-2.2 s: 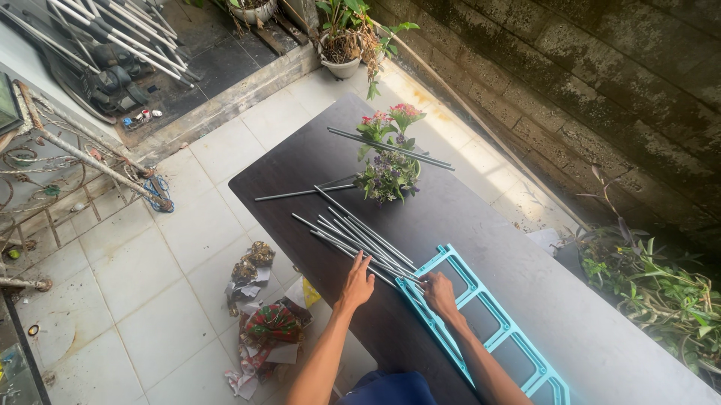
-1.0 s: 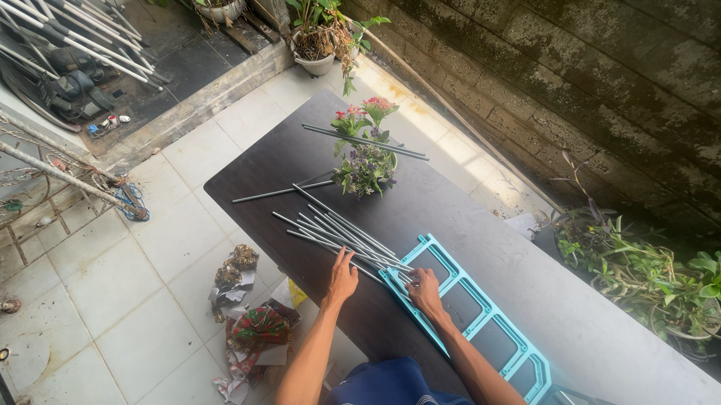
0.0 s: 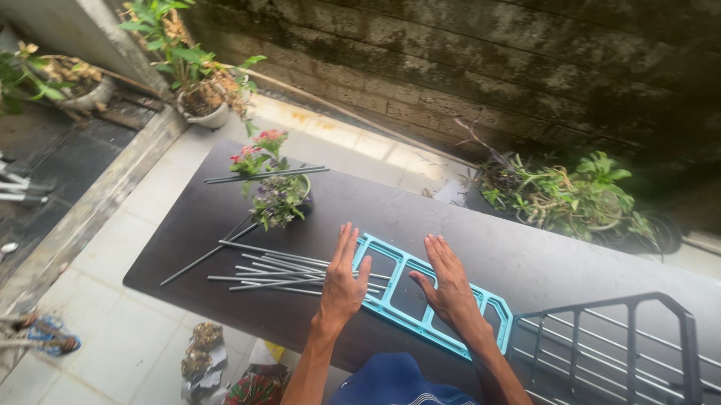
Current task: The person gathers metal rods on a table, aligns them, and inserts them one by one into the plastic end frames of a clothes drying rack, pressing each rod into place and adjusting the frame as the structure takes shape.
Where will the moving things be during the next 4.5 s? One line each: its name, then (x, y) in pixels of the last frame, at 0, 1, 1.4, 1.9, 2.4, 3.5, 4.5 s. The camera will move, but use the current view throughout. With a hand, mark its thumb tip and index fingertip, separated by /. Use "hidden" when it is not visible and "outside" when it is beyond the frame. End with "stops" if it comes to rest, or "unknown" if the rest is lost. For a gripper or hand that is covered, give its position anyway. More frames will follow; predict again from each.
black rack with metal rods: (617, 351) (617, 351) (617, 351) (617, 351) outside outside outside
pair of gray metal rods: hidden hidden hidden hidden hidden (672, 372) (677, 388)
left hand: (367, 259)/(354, 231) (522, 309)/(531, 268) (585, 345)/(598, 299) (632, 382)/(641, 324) (598, 347)/(617, 296) (586, 398)/(612, 371) (604, 375)/(615, 354)
right hand: (412, 275)/(428, 239) (602, 359)/(647, 335) (648, 383)/(670, 354) (656, 396)/(677, 363) (686, 402)/(708, 369) (636, 369)/(643, 340) (629, 363)/(623, 355)

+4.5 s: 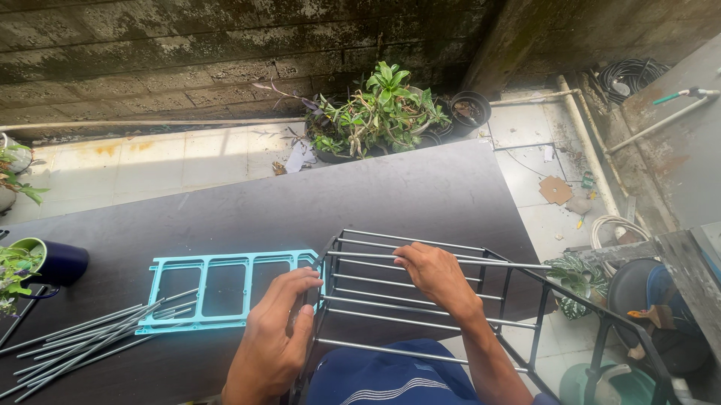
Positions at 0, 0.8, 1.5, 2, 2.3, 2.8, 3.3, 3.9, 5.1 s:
black rack with metal rods: (451, 317) (457, 322) (441, 319) (435, 318) (436, 316) (435, 305) (428, 302) (431, 301) (432, 282)
pair of gray metal rods: (437, 260) (430, 257) (428, 251) (424, 248) (425, 245) (427, 240) (430, 242) (433, 240) (414, 236)
left hand: (308, 308)/(317, 282) (395, 341)/(381, 277) (394, 257)/(392, 238) (387, 249)/(386, 239) (388, 247)/(385, 237) (386, 241)/(386, 230) (387, 235)/(375, 225) (389, 236)/(382, 228) (377, 239)/(374, 233)
right hand: (396, 261)/(397, 254) (411, 260)/(412, 249) (430, 259)/(431, 250) (428, 250)/(430, 249) (428, 246)/(433, 249) (427, 242)/(433, 240) (431, 243)/(437, 242) (436, 242)/(435, 239) (432, 234)/(429, 232)

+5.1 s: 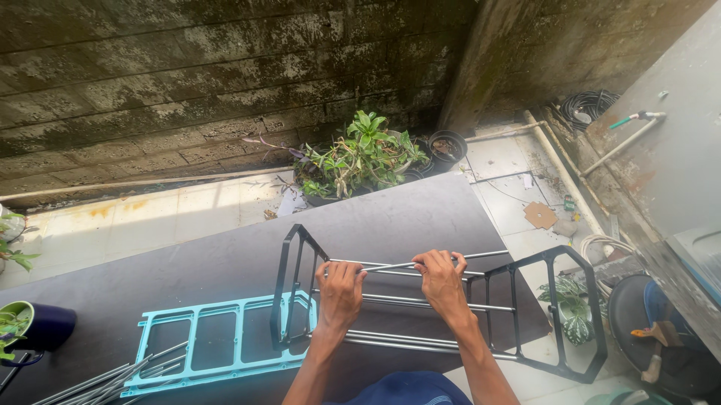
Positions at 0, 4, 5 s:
pair of gray metal rods: (400, 268) (133, 321) outside
left hand: (364, 273)/(361, 268) (133, 364)/(115, 365) outside
right hand: (417, 264)/(415, 263) (156, 314)/(158, 299) (173, 350)/(156, 356)

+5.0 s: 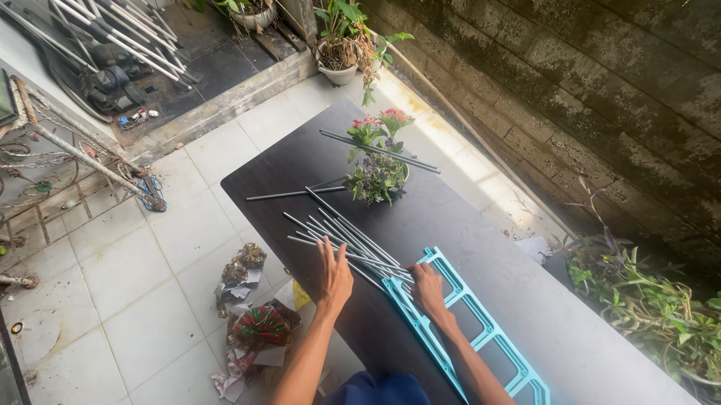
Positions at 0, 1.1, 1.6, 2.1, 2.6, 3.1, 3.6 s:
left hand: (347, 259)/(343, 240) (370, 276)/(369, 249) (372, 278)/(369, 249) (408, 277)/(404, 246) (457, 295)/(462, 260) (518, 344)/(541, 308) (580, 400)/(616, 370)
right hand: (416, 277)/(406, 267) (405, 284)/(408, 269) (408, 283)/(414, 263) (430, 289)/(447, 268) (499, 323)/(533, 304) (564, 382)/(623, 372) outside

